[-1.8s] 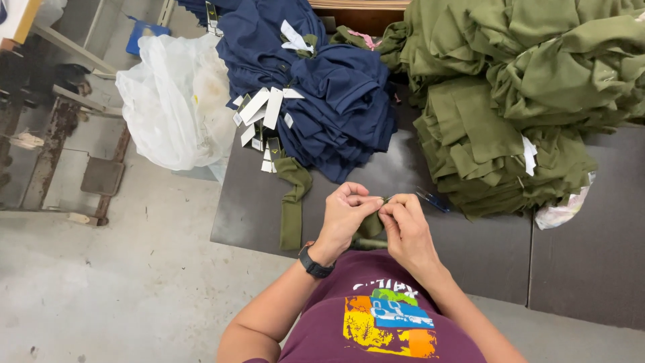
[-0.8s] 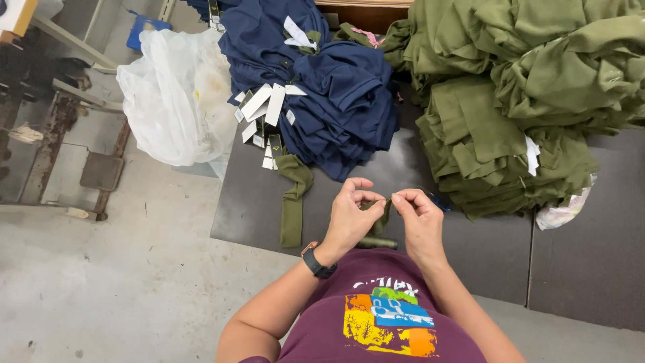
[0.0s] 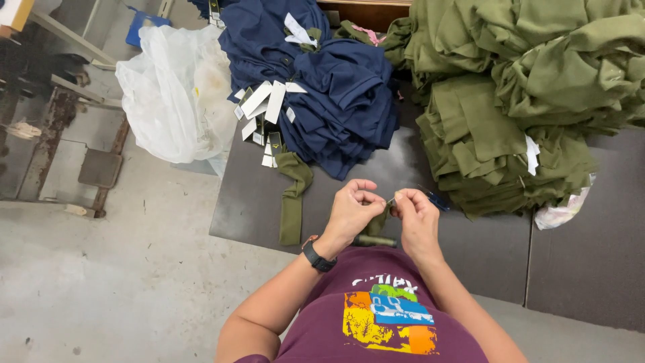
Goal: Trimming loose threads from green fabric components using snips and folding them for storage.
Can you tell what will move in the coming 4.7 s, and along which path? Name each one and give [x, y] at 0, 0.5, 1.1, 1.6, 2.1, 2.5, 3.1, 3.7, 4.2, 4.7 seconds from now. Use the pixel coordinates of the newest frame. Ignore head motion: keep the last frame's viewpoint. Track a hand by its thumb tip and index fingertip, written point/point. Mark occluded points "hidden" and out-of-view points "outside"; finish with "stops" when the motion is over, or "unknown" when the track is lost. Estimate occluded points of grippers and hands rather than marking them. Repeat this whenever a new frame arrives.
right hand: [396, 194]/[392, 198] [401, 194]/[397, 198] [402, 196]/[400, 198] [397, 197]/[396, 200] [404, 198]/[401, 201] [403, 198]/[399, 201] [405, 198]/[401, 199] [404, 195]/[402, 197] [394, 200]/[397, 201] [444, 180]/[441, 185]

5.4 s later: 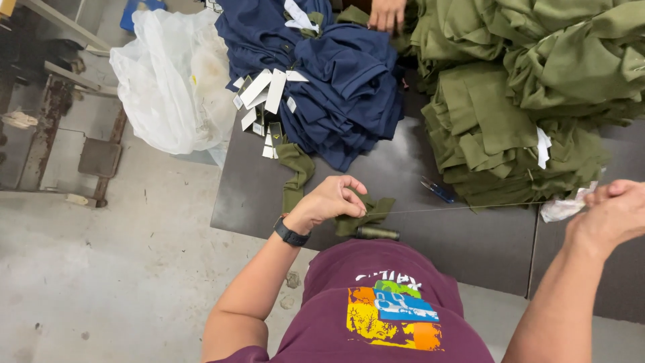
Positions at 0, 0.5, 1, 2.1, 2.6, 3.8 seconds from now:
blue-handled thread snips: [437, 191] [437, 191] [437, 191] [429, 184] [350, 209] [381, 212]
left hand: [362, 214]/[365, 194] [352, 205]/[357, 194] [341, 205]/[349, 191] [333, 201]/[331, 200] [344, 192]/[342, 194] [295, 185]/[282, 178]
right hand: [631, 190]/[616, 195] [638, 211]/[610, 221] [476, 223]/[476, 223] [439, 183]/[432, 177] [349, 210]/[350, 213] [387, 215]/[392, 215]

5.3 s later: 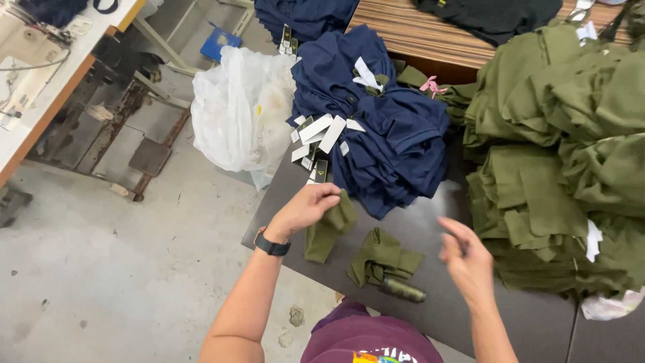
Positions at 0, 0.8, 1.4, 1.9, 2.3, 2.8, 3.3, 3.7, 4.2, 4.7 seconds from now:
long olive green fabric band: [331, 224] [310, 215] [335, 199] [356, 198] [368, 199] [373, 182] [372, 185] [371, 186] [370, 188] [360, 206]
blue-handled thread snips: hidden [368, 219] [419, 195] [412, 177] [423, 180] [419, 215] [416, 215] [417, 210] [409, 192] [402, 191]
left hand: [338, 197]/[342, 203] [322, 178]/[324, 189] [264, 184]/[274, 197] [352, 197]/[354, 196] [364, 194]/[368, 195] [354, 186]/[358, 190] [352, 185]/[358, 187] [349, 177]/[354, 179] [358, 171]/[366, 168] [370, 180]/[373, 182]
right hand: [447, 237]/[441, 222] [345, 231]/[339, 230] [397, 201]/[392, 200] [389, 185]/[386, 182] [398, 187]/[397, 184] [413, 191]/[404, 200] [409, 191]/[402, 201] [410, 189]/[405, 192] [398, 187]/[395, 184] [381, 196]/[382, 190]

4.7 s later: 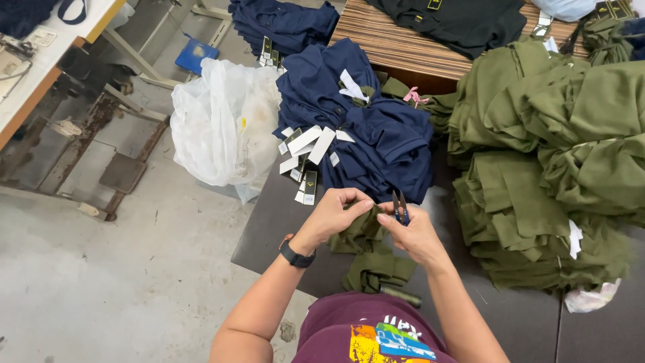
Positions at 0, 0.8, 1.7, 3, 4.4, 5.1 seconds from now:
long olive green fabric band: [363, 228] [367, 203] [368, 203] [379, 242] [384, 249] [382, 250]
blue-handled thread snips: [400, 209] [510, 183] [408, 195] [406, 218] [413, 238] [414, 237]
left hand: [371, 201]/[374, 203] [278, 200]/[290, 166] [366, 181]/[347, 148] [378, 230]/[381, 232] [385, 241]/[387, 232] [384, 239]/[385, 232]
right hand: [380, 215]/[379, 208] [493, 177]/[499, 190] [384, 198]/[386, 198] [388, 227]/[386, 221] [393, 241]/[395, 237] [394, 241]/[397, 236]

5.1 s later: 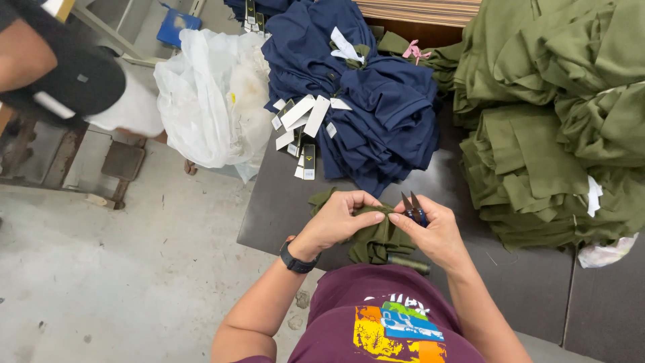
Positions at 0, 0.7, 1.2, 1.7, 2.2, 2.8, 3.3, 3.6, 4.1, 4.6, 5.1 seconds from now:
blue-handled thread snips: [414, 211] [405, 223] [405, 221] [405, 222] [405, 221] [405, 221] [418, 215] [419, 212] [415, 216] [406, 224] [408, 224]
left hand: [382, 216]/[383, 208] [383, 205]/[385, 200] [385, 204]/[386, 201] [380, 201]/[383, 202] [381, 202]/[384, 202] [381, 201]/[384, 202] [379, 201]/[383, 203] [380, 204]/[386, 207] [378, 202]/[383, 204] [381, 202]/[386, 206] [384, 201]/[388, 206]
right hand: [393, 216]/[397, 210] [391, 220]/[384, 217] [392, 218]/[387, 214] [390, 218]/[384, 215] [391, 218]/[385, 215] [391, 216]/[386, 214] [399, 212]/[398, 207] [400, 209]/[399, 210] [407, 214]/[398, 213] [394, 222]/[385, 222] [397, 220]/[388, 220]

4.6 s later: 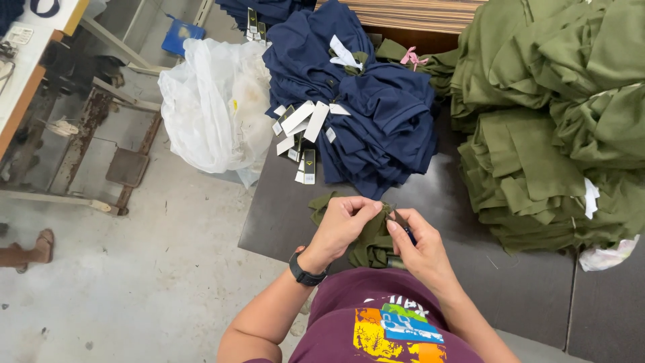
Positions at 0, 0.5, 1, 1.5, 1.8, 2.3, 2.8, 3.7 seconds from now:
long olive green fabric band: [375, 228] [376, 228] [379, 231] [381, 230] [384, 230] stops
blue-handled thread snips: [404, 225] [406, 225] [408, 224] [408, 222] [409, 221] [410, 225] [410, 224] [429, 220]
left hand: [379, 204]/[384, 207] [381, 202]/[386, 207] [394, 211]/[393, 203] [392, 205]/[394, 205] [394, 206]/[396, 207] [391, 208]/[394, 207] [393, 207]/[396, 211] [387, 207]/[390, 210]
right hand: [392, 223]/[383, 223] [394, 221]/[386, 221] [398, 218]/[390, 219] [400, 217]/[392, 217] [401, 218]/[393, 217] [401, 217]/[393, 215] [402, 217]/[396, 217] [408, 213]/[406, 208]

